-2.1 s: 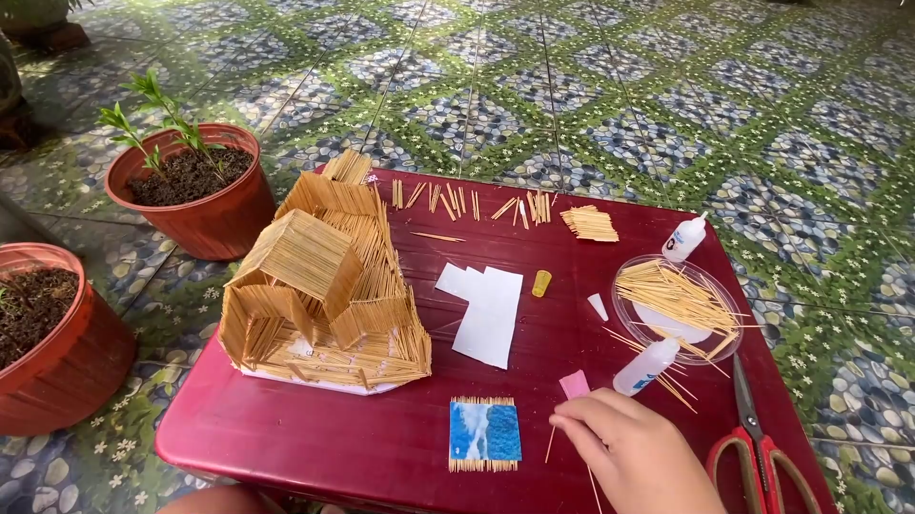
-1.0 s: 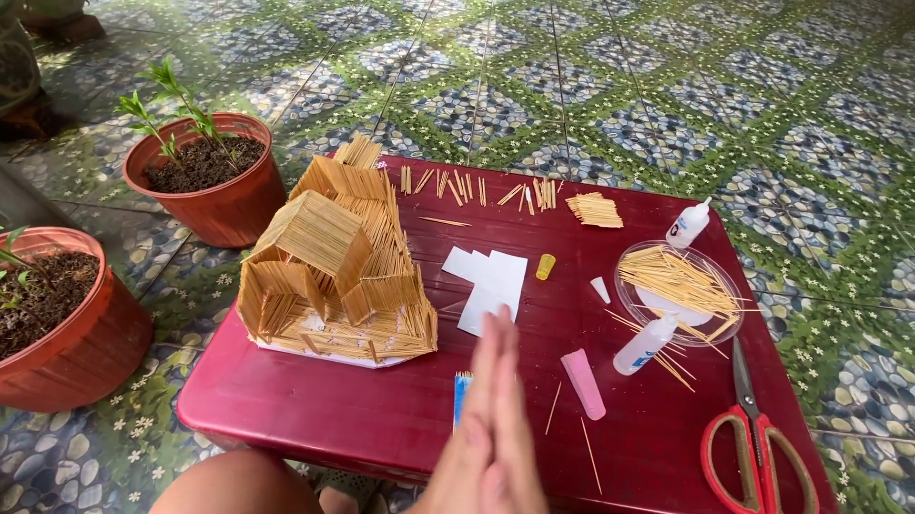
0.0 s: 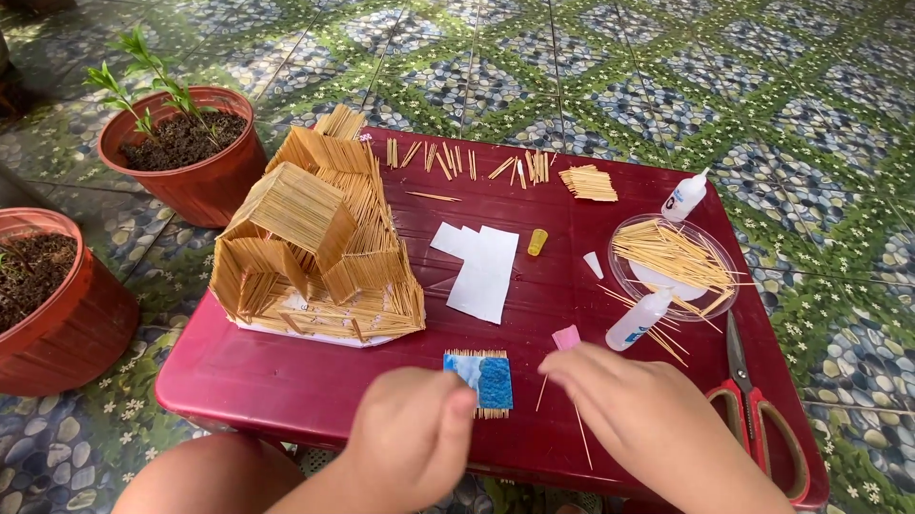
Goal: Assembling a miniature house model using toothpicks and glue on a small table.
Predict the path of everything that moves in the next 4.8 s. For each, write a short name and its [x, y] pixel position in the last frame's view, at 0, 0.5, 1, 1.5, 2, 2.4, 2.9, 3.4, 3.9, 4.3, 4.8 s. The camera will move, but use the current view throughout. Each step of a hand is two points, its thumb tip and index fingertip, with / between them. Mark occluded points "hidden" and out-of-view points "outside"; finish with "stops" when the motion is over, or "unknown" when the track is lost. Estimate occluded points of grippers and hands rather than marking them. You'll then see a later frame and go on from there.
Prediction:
pink sanding block: [568, 340] [568, 340] [568, 340] [568, 340] [555, 340] [545, 340] [538, 338] [585, 308] [555, 332] [522, 336] [552, 332]
single toothpick: [540, 393] [563, 381] [588, 369] [508, 355] [471, 334] [519, 362] [511, 359] [514, 366] [527, 365] [522, 369] [487, 351]
left hand: [463, 404]/[457, 436] [387, 316]/[380, 381] [482, 359]/[473, 427] [511, 386]/[523, 389] [478, 359]/[491, 355] [513, 390]/[513, 394] [505, 378]/[500, 399] [506, 383]/[525, 377] [515, 389]/[531, 386] [512, 385]/[529, 386] [490, 360]/[485, 354]
right hand: [571, 387]/[554, 364] [549, 392]/[543, 391] [601, 357]/[597, 323] [520, 453]/[503, 406] [563, 370]/[557, 333] [544, 373]/[555, 354] [554, 372]/[539, 368] [604, 336]/[605, 291] [558, 373]/[564, 351] [551, 365]/[546, 347] [559, 369]/[562, 341]

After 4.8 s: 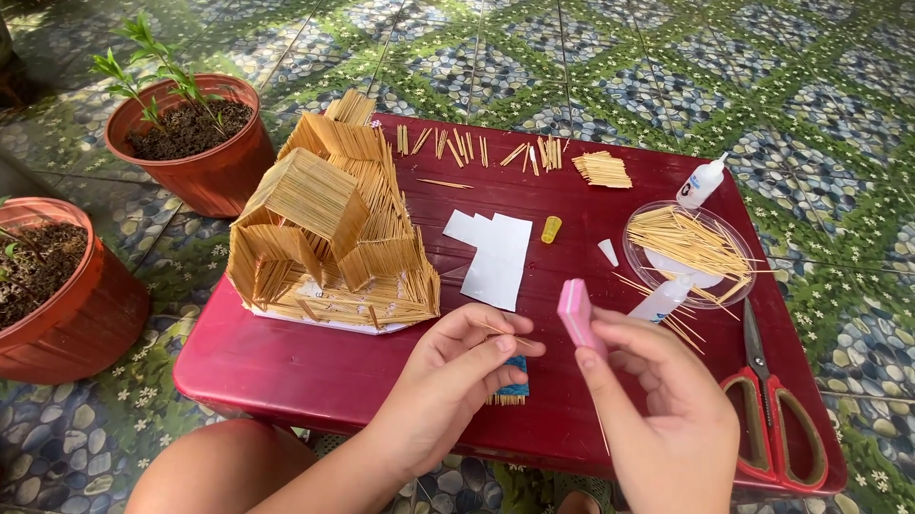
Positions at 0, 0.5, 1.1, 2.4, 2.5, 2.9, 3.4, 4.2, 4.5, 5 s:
pink sanding block: [579, 316] [553, 334] [575, 331] [589, 315] [585, 316] [592, 318] [538, 339] [527, 328] [525, 326] [553, 309]
single toothpick: [508, 336] [502, 335] [495, 335] [505, 349] [505, 347] [517, 350] [527, 386] [521, 377] [521, 360] [530, 350]
left hand: [512, 344]/[507, 339] [513, 346]/[507, 341] [511, 344]/[505, 346] [518, 357]/[508, 353] [519, 356]/[511, 352] [520, 357]/[519, 353] [530, 373]/[552, 370] [526, 363]/[536, 378] [521, 365]/[530, 380] [520, 371]/[538, 373]
right hand: [584, 353]/[587, 325] [553, 361]/[558, 349] [560, 364]/[575, 341] [588, 343]/[599, 309] [586, 345]/[597, 311] [592, 348]/[607, 312] [573, 354]/[562, 344] [558, 363]/[547, 346] [555, 363]/[544, 351] [581, 343]/[569, 325]

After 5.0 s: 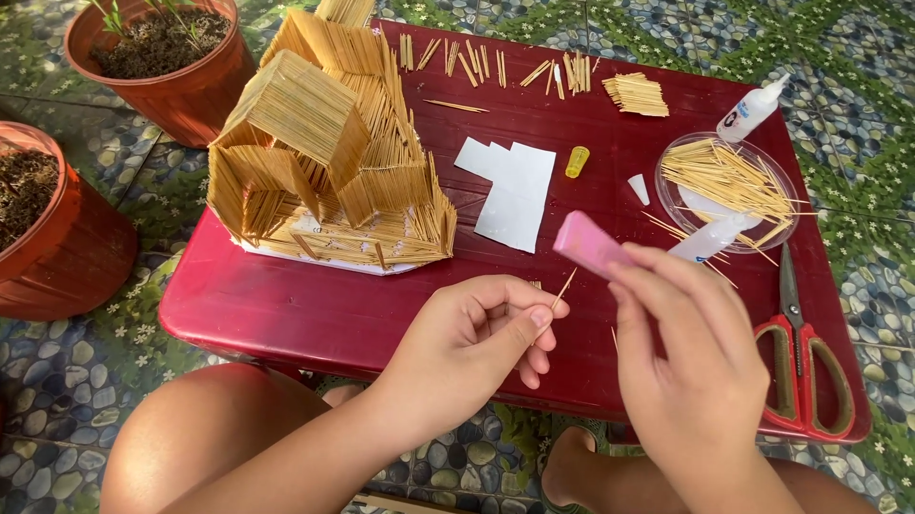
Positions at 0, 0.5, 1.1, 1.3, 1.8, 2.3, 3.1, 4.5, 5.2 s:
pink sanding block: [592, 246] [603, 270] hidden hidden hidden hidden hidden hidden hidden
single toothpick: [560, 293] [534, 271] [521, 292] [521, 293] [514, 288] [477, 309] [474, 311] [472, 316] [475, 331]
left hand: [549, 315]/[568, 318] [525, 289]/[545, 291] [521, 297]/[532, 301] [521, 300]/[531, 308] [494, 277]/[519, 285] [412, 234]/[416, 317] [437, 286]/[420, 343] [459, 339]/[440, 334] [462, 340]/[440, 334]
right hand: [624, 285]/[612, 264] [618, 305]/[617, 279] [521, 355]/[540, 253] [516, 345]/[531, 257] [508, 337]/[521, 246] [488, 348]/[482, 286] [486, 349]/[476, 284] [481, 350]/[475, 290] [488, 335]/[484, 306]

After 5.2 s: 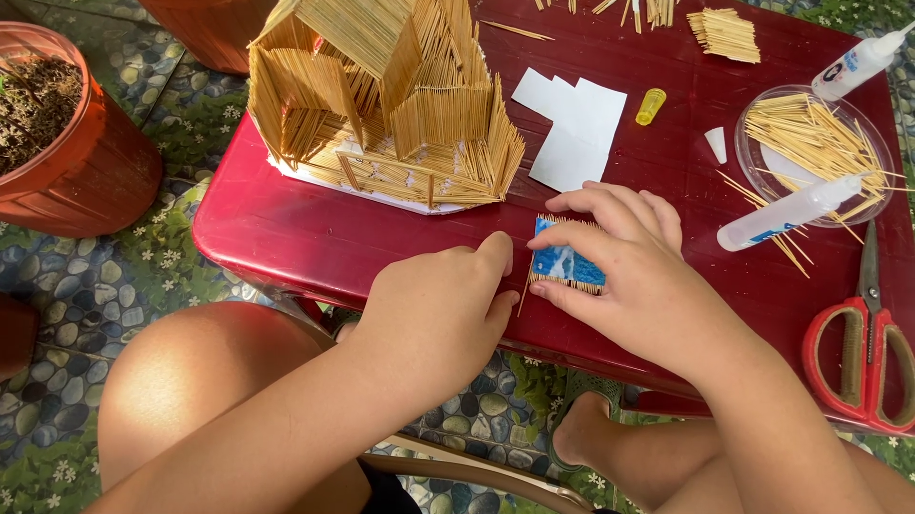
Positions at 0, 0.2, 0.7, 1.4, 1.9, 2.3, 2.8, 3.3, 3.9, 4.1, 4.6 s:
single toothpick: [526, 283] [526, 283] [527, 281] [653, 216] [649, 215] [570, 262] [568, 261] [575, 259] [554, 271] [555, 277] [559, 268]
left hand: [509, 293]/[486, 284] [504, 291]/[487, 282] [468, 287]/[478, 278] [481, 291]/[484, 302] [514, 368]/[549, 318] [487, 311]/[499, 300] [474, 310]/[497, 288] [482, 308]/[504, 275] [486, 304]/[505, 276] [487, 303]/[507, 270] [492, 301]/[509, 264]
right hand: [539, 290]/[536, 259] [546, 293]/[537, 269] [599, 297]/[530, 303] [662, 241]/[651, 232] [639, 263]/[641, 241] [596, 286]/[587, 280] [604, 293]/[587, 288] [614, 289]/[600, 276] [601, 309]/[580, 294] stops

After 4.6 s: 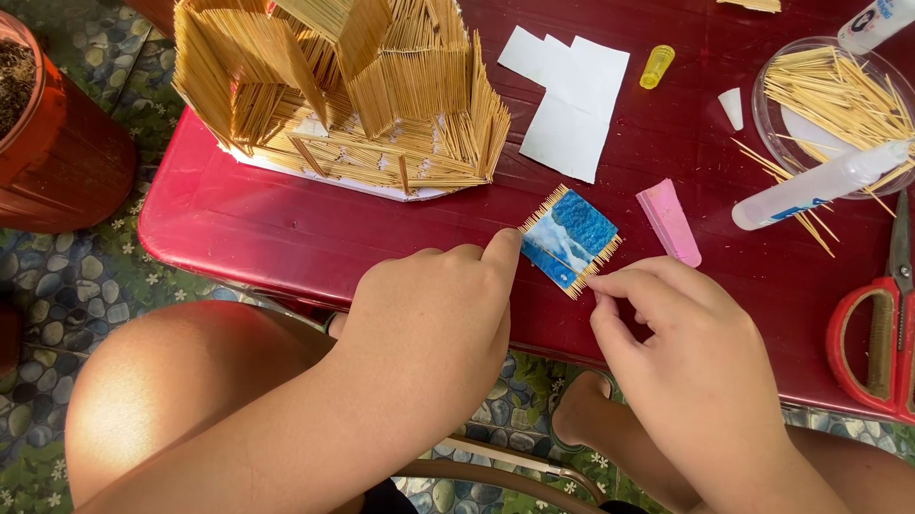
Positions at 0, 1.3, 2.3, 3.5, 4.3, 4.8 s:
single toothpick: [555, 257] [555, 252] [537, 267] stops
left hand: [480, 297]/[498, 255] [484, 293]/[490, 279] [483, 289]/[488, 267] [491, 298]/[498, 275] [488, 306]/[498, 280] [479, 304]/[493, 267]
right hand: [607, 305]/[585, 289] [607, 295]/[586, 290] [575, 306]/[564, 285] [568, 311]/[556, 287] [564, 314]/[553, 286] [565, 319]/[550, 283]

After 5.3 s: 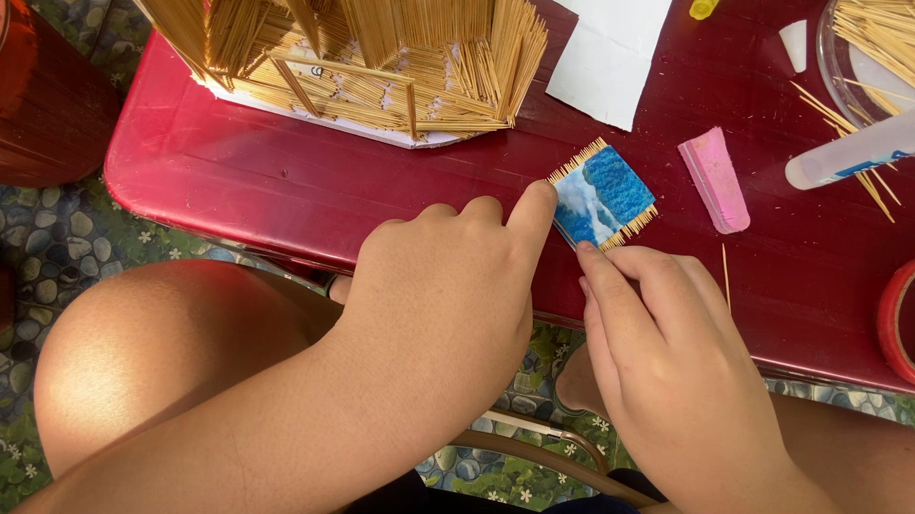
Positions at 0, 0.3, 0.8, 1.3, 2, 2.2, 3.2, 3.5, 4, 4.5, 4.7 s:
pink sanding block: [715, 180] [715, 180] [715, 180] [715, 180] [715, 180] [715, 180] [715, 180] [715, 180] [715, 180] [784, 161] [808, 160]
single toothpick: [726, 277] [726, 277] [726, 277] [726, 277] [726, 277] [726, 277] [766, 282] [779, 283] [707, 225] [737, 226] [733, 231]
left hand: [500, 276]/[521, 226] [497, 277]/[520, 225] [498, 267]/[516, 217] [505, 274]/[527, 163] [495, 265]/[492, 257] [502, 247]/[498, 243] [565, 205]/[625, 212] [753, 282]/[774, 263] [654, 257]/[699, 208] [681, 258]/[729, 234] [678, 268]/[720, 234]
right hand: [589, 300]/[580, 242] [614, 290]/[608, 252] [609, 302]/[602, 264] [618, 282]/[625, 239] [708, 293]/[742, 352] [779, 267]/[789, 292] [753, 265]/[756, 265] [716, 270]/[739, 203] [878, 217]/[869, 187] [811, 223]/[843, 184] [845, 245]/[895, 185]

